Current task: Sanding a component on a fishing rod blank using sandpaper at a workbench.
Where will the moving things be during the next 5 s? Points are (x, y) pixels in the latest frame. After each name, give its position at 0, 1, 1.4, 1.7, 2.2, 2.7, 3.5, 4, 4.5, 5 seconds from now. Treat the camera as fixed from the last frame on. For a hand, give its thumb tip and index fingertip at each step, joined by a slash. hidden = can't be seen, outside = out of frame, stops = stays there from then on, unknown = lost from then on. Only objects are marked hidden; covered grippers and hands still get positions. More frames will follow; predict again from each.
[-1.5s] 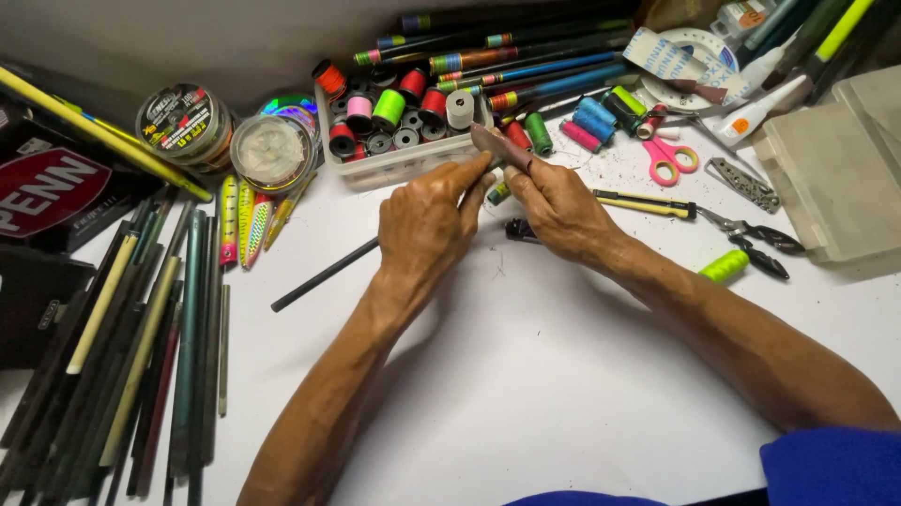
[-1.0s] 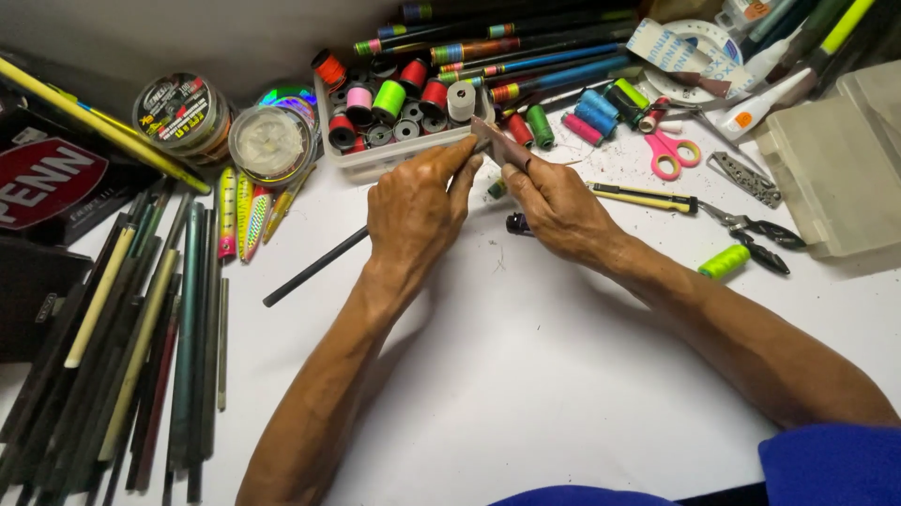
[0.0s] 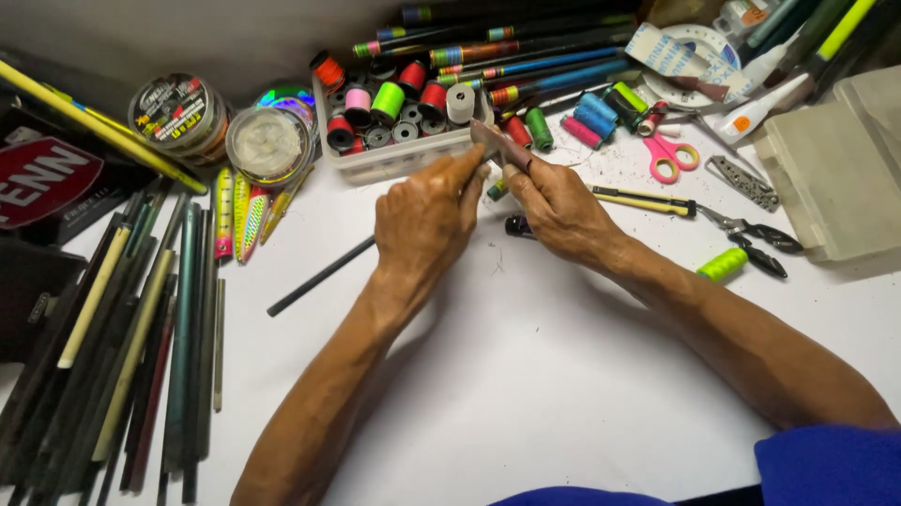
left hand: (487, 175)/(483, 160) (476, 165)/(477, 147) (477, 170)/(476, 150) (478, 171)/(479, 157) (472, 156)/(469, 151) (482, 161)/(477, 151) (488, 182)/(486, 167) (475, 168)/(474, 154) (480, 180)/(479, 166) (488, 179)/(486, 165)
right hand: (506, 170)/(491, 176) (503, 174)/(494, 197) (501, 171)/(483, 176) (506, 177)/(485, 177) (509, 148)/(479, 108) (507, 173)/(484, 142) (507, 174)/(484, 142) (503, 171)/(480, 152) (508, 171)/(488, 141) (507, 172)/(485, 139)

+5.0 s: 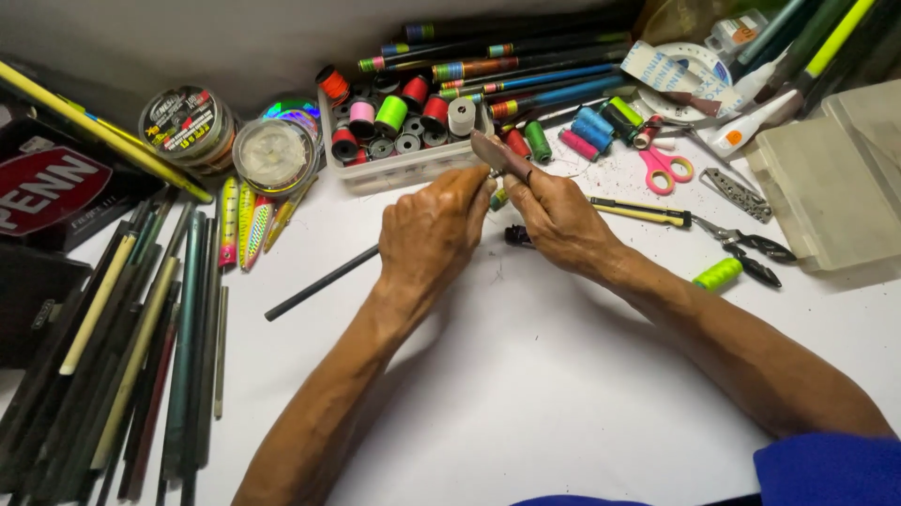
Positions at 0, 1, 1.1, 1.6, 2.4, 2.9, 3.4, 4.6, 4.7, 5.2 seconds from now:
folded reddish-brown sandpaper: (501, 156) (523, 128) (516, 134) (500, 153) (500, 158) (498, 159) (498, 158) (505, 147) (506, 160) (503, 152)
left hand: (489, 190)/(487, 177) (484, 174)/(476, 166) (481, 171)/(471, 168) (491, 181)/(484, 178) (481, 183)/(477, 178) (487, 188)/(480, 191) (483, 182)/(472, 181) (485, 167)/(481, 174) (483, 162)/(482, 170) (485, 171)/(480, 174)
right hand: (508, 183)/(487, 151) (525, 149)/(503, 102) (517, 158)/(492, 113) (504, 182)/(477, 141) (508, 185)/(486, 178) (507, 188)/(484, 158) (506, 187)/(485, 166) (525, 178)/(497, 137) (521, 182)/(492, 145) (513, 173)/(482, 136)

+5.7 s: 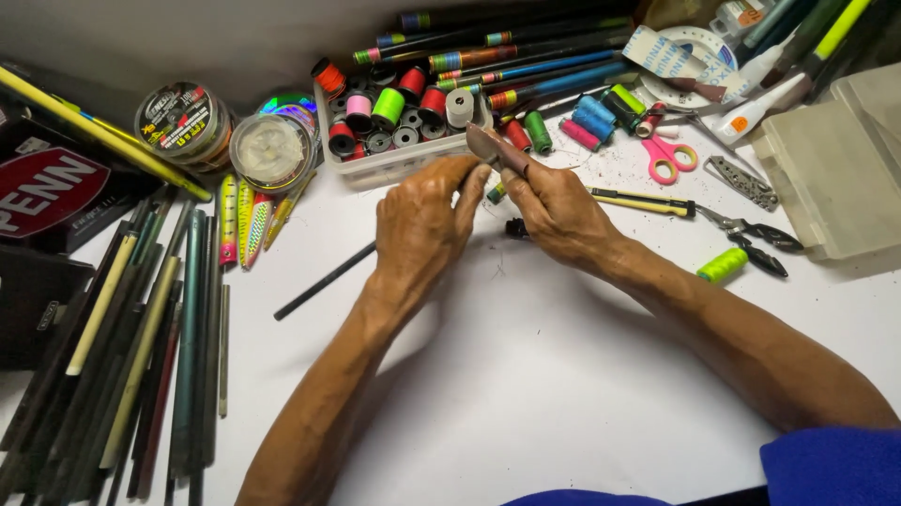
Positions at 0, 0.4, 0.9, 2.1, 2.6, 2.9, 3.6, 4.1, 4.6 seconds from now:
thin black rod blank section: (370, 249) (365, 243) (370, 247) (375, 256) (371, 253) (377, 257) (367, 246) (357, 240) (350, 230)
folded reddish-brown sandpaper: (497, 149) (498, 152) (502, 153) (494, 152) (494, 152) (493, 152) (491, 150) (476, 129) (473, 125)
left hand: (486, 171)/(482, 171) (478, 164)/(473, 163) (480, 168)/(473, 166) (483, 172)/(474, 177) (476, 170)/(468, 175) (484, 174)/(476, 176) (469, 168)/(461, 168) (467, 155)/(462, 158) (466, 149)/(458, 150)
right hand: (510, 174)/(482, 140) (510, 177)/(483, 141) (512, 180)/(483, 142) (501, 176)/(487, 178) (504, 180)/(487, 172) (501, 180)/(489, 180) (501, 180)/(484, 172) (490, 155)/(471, 149) (484, 153)/(468, 144)

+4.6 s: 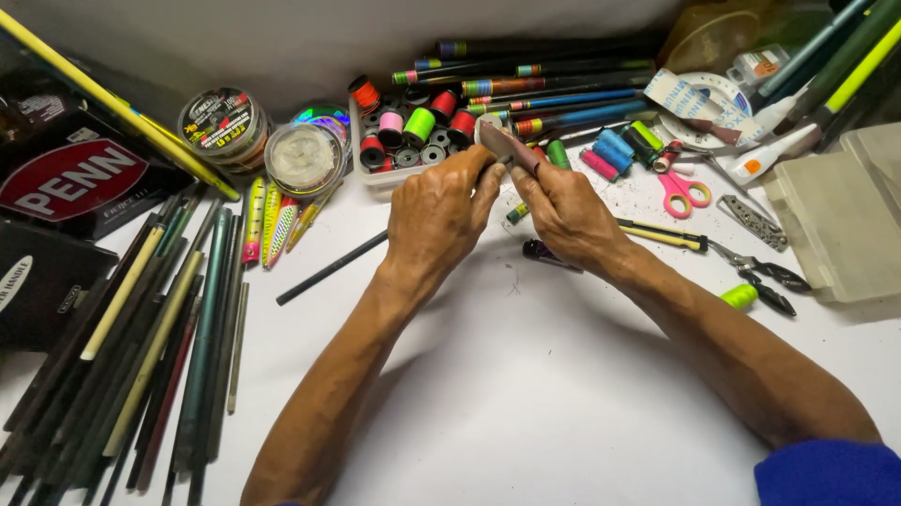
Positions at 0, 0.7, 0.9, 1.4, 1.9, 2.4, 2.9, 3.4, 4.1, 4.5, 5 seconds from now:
thin black rod blank section: (381, 236) (381, 244) (383, 245) (389, 249) (384, 247) (394, 252) (391, 249) (383, 252) (392, 256) (390, 256) (385, 260)
folded reddish-brown sandpaper: (508, 146) (540, 128) (525, 139) (517, 151) (517, 162) (514, 157) (516, 158) (520, 156) (514, 151) (515, 158) (523, 149)
left hand: (499, 168)/(490, 169) (494, 162)/(488, 162) (496, 161)/(491, 163) (493, 163)/(490, 169) (484, 164)/(481, 171) (503, 175)/(496, 181) (495, 171)/(491, 174) (479, 165)/(478, 168) (501, 173)/(498, 180) (494, 173)/(486, 176) (490, 165)/(487, 173)
right hand: (517, 173)/(500, 164) (548, 154)/(523, 113) (542, 165)/(518, 140) (518, 176)/(497, 138) (525, 184)/(503, 167) (524, 183)/(501, 147) (524, 185)/(503, 153) (524, 171)/(497, 139) (525, 181)/(506, 153) (526, 188)/(503, 156) (532, 179)/(506, 143)

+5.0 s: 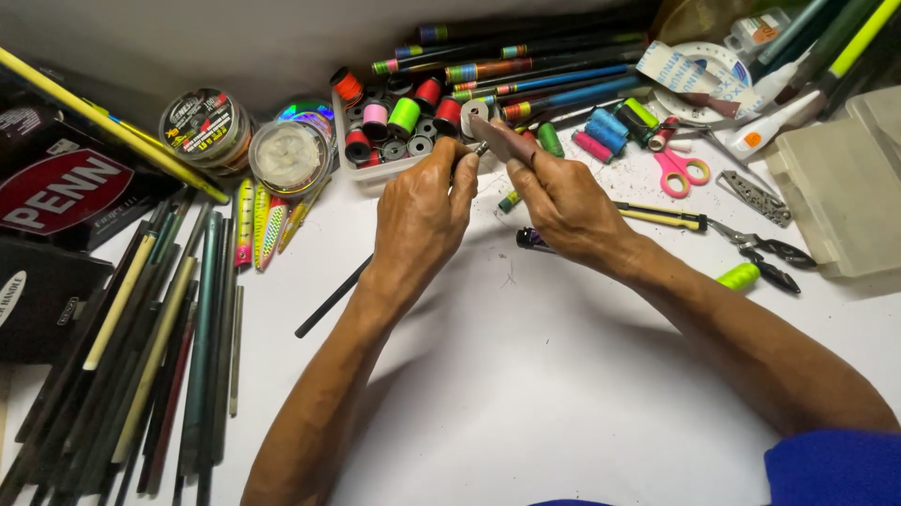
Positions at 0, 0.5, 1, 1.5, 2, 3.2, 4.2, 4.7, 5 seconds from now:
folded reddish-brown sandpaper: (504, 139) (496, 152) (495, 150) (495, 152) (495, 152) (494, 145) (492, 146) (518, 124) (498, 142)
left hand: (470, 158)/(469, 165) (475, 167)/(466, 172) (481, 170)/(470, 174) (484, 172)/(475, 176) (482, 172)/(471, 176) (478, 169)/(475, 167) (488, 177)/(480, 173) (476, 166)/(472, 161) (480, 166)/(477, 168)
right hand: (515, 170)/(487, 134) (505, 177)/(483, 154) (503, 173)/(481, 152) (503, 181)/(487, 151) (502, 179)/(483, 160) (503, 173)/(477, 136) (503, 172)/(485, 151) (532, 155)/(507, 119) (510, 169)/(486, 132)

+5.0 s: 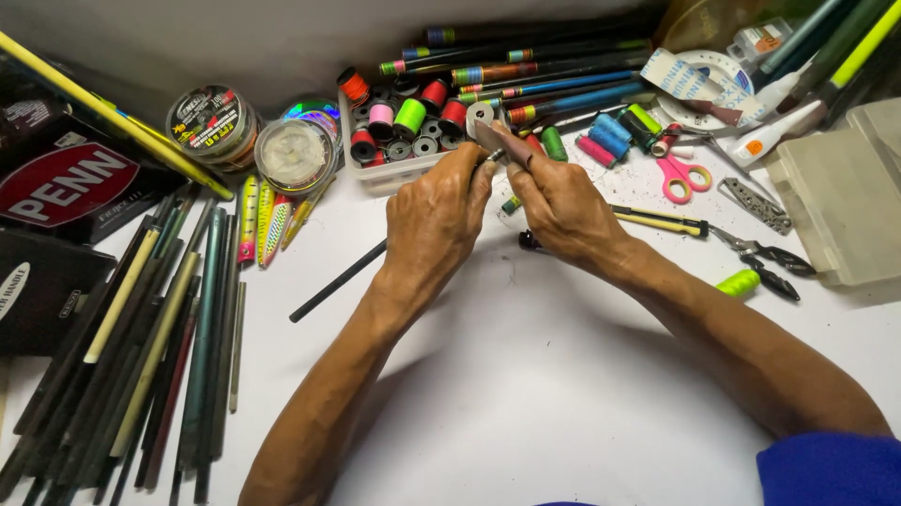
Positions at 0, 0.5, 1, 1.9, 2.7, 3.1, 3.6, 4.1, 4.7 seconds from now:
thin black rod blank section: (381, 247) (372, 249) (380, 259) (374, 257) (375, 256) (379, 260) (375, 271) (355, 282) (354, 283)
folded reddish-brown sandpaper: (505, 143) (512, 149) (504, 143) (505, 145) (506, 144) (505, 147) (502, 141) (530, 118) (511, 145)
left hand: (488, 166)/(484, 168) (469, 155)/(467, 158) (493, 166)/(487, 168) (480, 165)/(479, 163) (484, 166)/(480, 165) (483, 169)/(482, 169) (486, 165)/(484, 169) (473, 158)/(469, 165) (469, 156)/(469, 162)
right hand: (517, 170)/(494, 133) (522, 162)/(496, 124) (520, 169)/(489, 128) (510, 163)/(479, 119) (517, 174)/(488, 129) (513, 175)/(484, 129) (514, 170)/(484, 130) (537, 146)/(519, 91) (522, 159)/(488, 114)

